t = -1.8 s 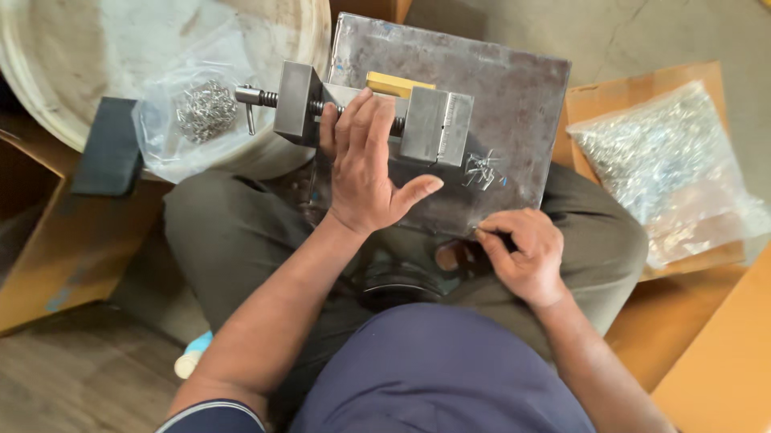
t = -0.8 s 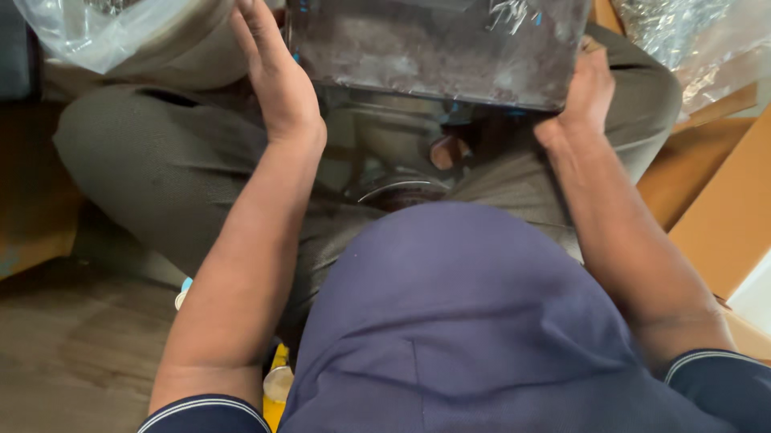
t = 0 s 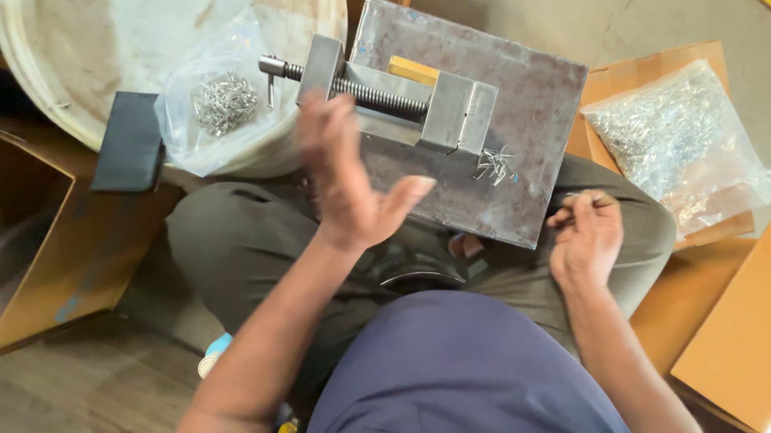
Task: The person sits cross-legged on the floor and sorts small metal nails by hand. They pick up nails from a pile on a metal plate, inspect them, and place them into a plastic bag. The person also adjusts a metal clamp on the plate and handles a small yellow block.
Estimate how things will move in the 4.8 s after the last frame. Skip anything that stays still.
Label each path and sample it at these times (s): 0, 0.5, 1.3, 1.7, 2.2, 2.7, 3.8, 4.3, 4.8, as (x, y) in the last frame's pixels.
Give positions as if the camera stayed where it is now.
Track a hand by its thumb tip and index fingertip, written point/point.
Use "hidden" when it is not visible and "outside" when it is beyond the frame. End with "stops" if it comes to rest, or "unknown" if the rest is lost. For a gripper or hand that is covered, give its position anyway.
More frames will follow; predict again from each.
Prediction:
small metal nail: hidden (511, 169) (474, 139) hidden hidden hidden hidden hidden hidden
small metal nail: hidden hidden hidden hidden (509, 182) (492, 182) (494, 194) (501, 198) (501, 204)
left hand: (428, 181)/(355, 109) (477, 164)/(433, 68) (475, 152)/(430, 69) (476, 149)/(430, 68) (476, 155)/(433, 77) (471, 153)/(430, 74) (465, 157)/(430, 75) (469, 153)/(435, 67) (489, 228)/(476, 205)
right hand: (582, 193)/(586, 194) (521, 174)/(527, 165) (482, 141)/(485, 131) (504, 151)/(507, 133) (516, 196)/(516, 183) (495, 200)/(495, 182) (489, 201)/(491, 186) (497, 202)/(502, 196) (527, 200)/(519, 208)

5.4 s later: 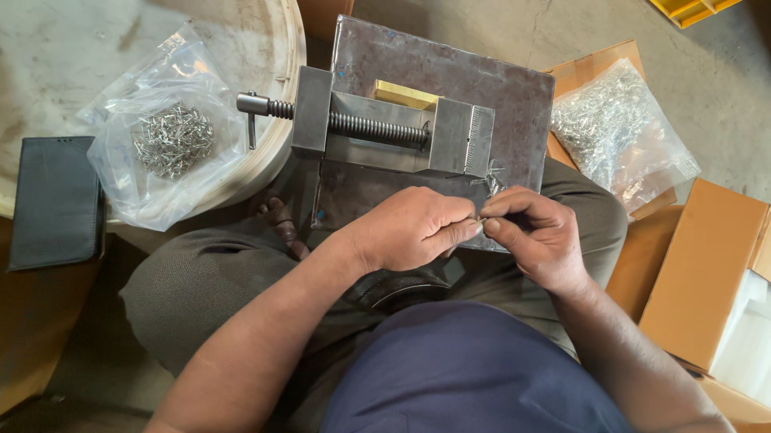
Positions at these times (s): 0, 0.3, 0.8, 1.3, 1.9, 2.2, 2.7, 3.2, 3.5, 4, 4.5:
steel screw vise: (392, 126) (392, 126) (392, 126) (392, 126) (392, 126) (392, 126) (392, 126) (410, 126) (407, 139) (389, 137) (391, 164)
small metal nail: (481, 219) (498, 188) (470, 161) (470, 161) (471, 157) hidden hidden hidden hidden hidden hidden
left hand: (475, 228)/(456, 236) (484, 215)/(462, 170) (470, 178)/(416, 86) (470, 177)/(418, 86) (470, 178)/(419, 86) (466, 179)/(417, 85) (354, 112)/(284, 57) (264, 75)/(276, 90) (269, 125)/(275, 138) (198, 141)/(254, 133) (150, 120)/(231, 107)
right hand: (489, 226)/(488, 215) (506, 191)/(509, 184) (481, 162)/(486, 158) (480, 162)/(485, 160) (481, 166)/(480, 153) (500, 178)/(504, 166) (483, 209)/(538, 129) (453, 187)/(486, 95) (462, 184)/(477, 90) (608, 77)/outside (588, 61)/outside

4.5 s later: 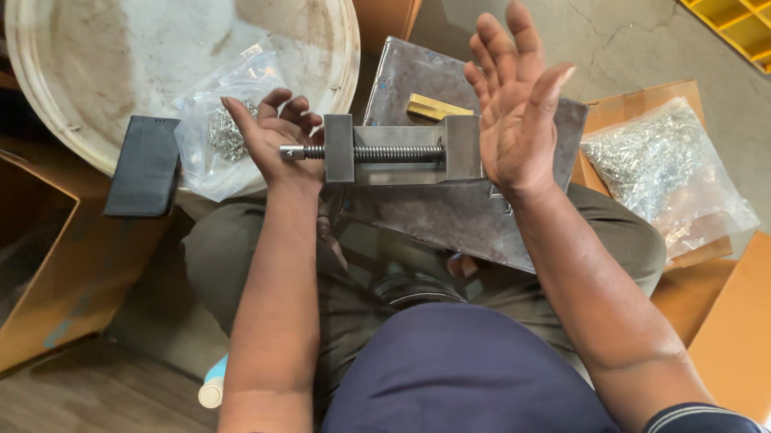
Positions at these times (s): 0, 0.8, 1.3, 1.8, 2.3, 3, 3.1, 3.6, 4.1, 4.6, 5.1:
steel screw vise: (407, 152) (419, 146) (404, 150) (395, 147) (403, 146) (400, 153) (400, 153) (403, 157) (416, 162) stops
left hand: (218, 101)/(283, 97) (146, 75)/(239, 13) (287, 102)/(264, 106) (283, 105)/(285, 134) (295, 117)/(288, 118) (304, 113)/(292, 140) (301, 113)/(291, 140) (307, 115)/(297, 142) (316, 116)/(305, 145) stops
right hand: (581, 57)/outside (555, 75)/(524, 13) (525, 57)/(490, 2) (579, 41)/outside (630, 38)/(538, 8) (604, 47)/(559, 27) (529, 83)/(526, 68) (466, 186)/(485, 148) (473, 188)/(489, 149) stops

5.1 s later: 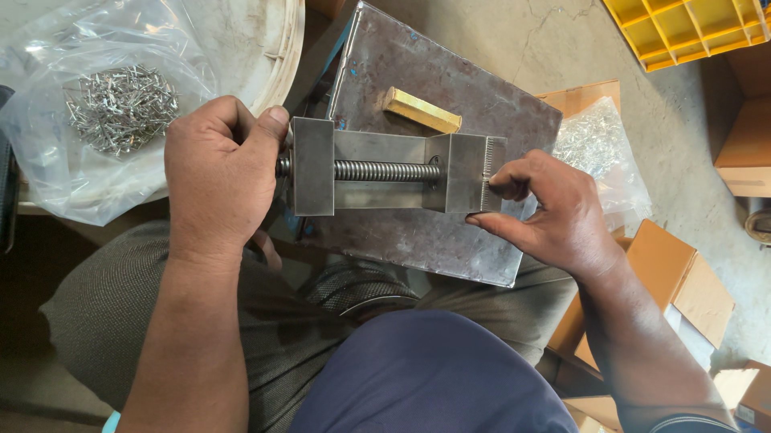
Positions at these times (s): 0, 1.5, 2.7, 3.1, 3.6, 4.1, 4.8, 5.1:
steel screw vise: (398, 171) (402, 168) (400, 173) (400, 176) (399, 176) (396, 174) (401, 186) (411, 204)
left hand: (281, 110)/(268, 155) (283, 103)/(266, 145) (206, 92)/(224, 112) (215, 98)/(227, 114) (243, 109)/(242, 121) (269, 112)/(260, 136) (254, 122)/(243, 160) (259, 128)/(246, 163)
right hand: (474, 220)/(497, 184) (479, 218)/(502, 182) (473, 222)/(495, 181) (474, 224)/(496, 185) (464, 224)/(492, 180) (707, 146)/(635, 115) (614, 167)/(548, 98) (608, 158)/(563, 90)

